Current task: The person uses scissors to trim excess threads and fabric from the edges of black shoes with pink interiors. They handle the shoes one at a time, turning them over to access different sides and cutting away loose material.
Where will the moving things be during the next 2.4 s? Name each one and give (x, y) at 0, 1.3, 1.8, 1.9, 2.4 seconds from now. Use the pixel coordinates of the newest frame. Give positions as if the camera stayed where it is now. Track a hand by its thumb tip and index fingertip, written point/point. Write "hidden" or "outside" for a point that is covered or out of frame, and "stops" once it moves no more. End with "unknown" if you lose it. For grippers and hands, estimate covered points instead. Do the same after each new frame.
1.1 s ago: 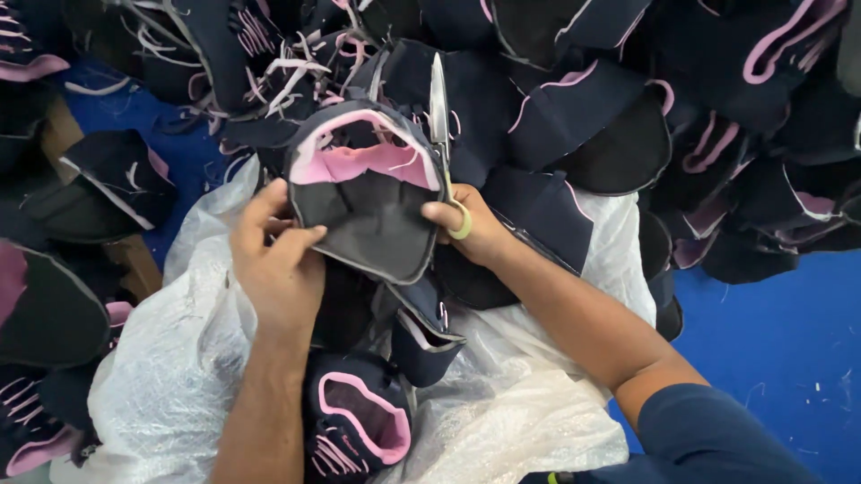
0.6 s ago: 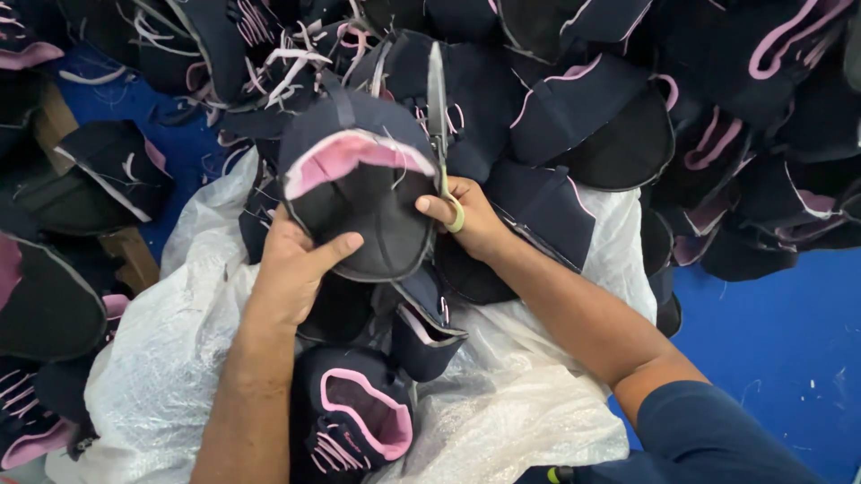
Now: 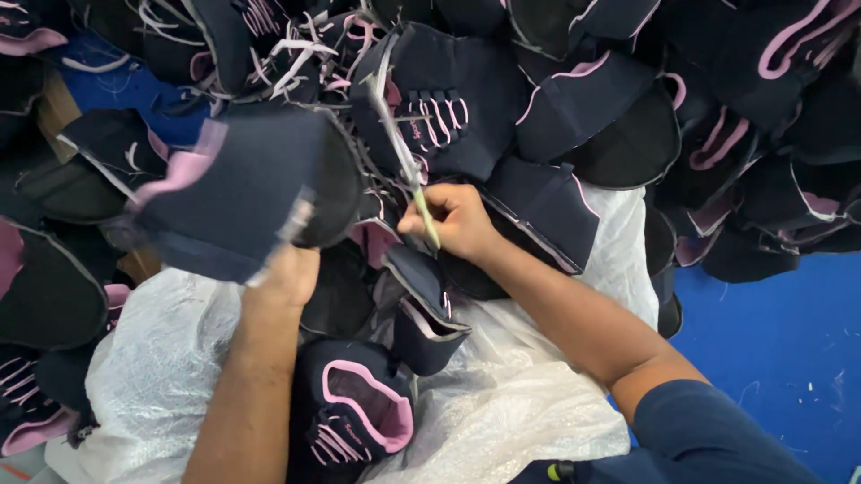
navy shoe upper with pink lining: (245, 191) (240, 184) (230, 185) (222, 183) (236, 182)
scissors with yellowish handles: (409, 168) (397, 200) (408, 187) (403, 193) (395, 184)
left hand: (293, 200)/(281, 160) (312, 208)/(325, 190) (312, 209)/(305, 172) (308, 208)/(300, 171) (316, 210)/(316, 175)
right hand: (404, 230)/(417, 220) (400, 257)/(421, 232) (397, 237)/(427, 220) stops

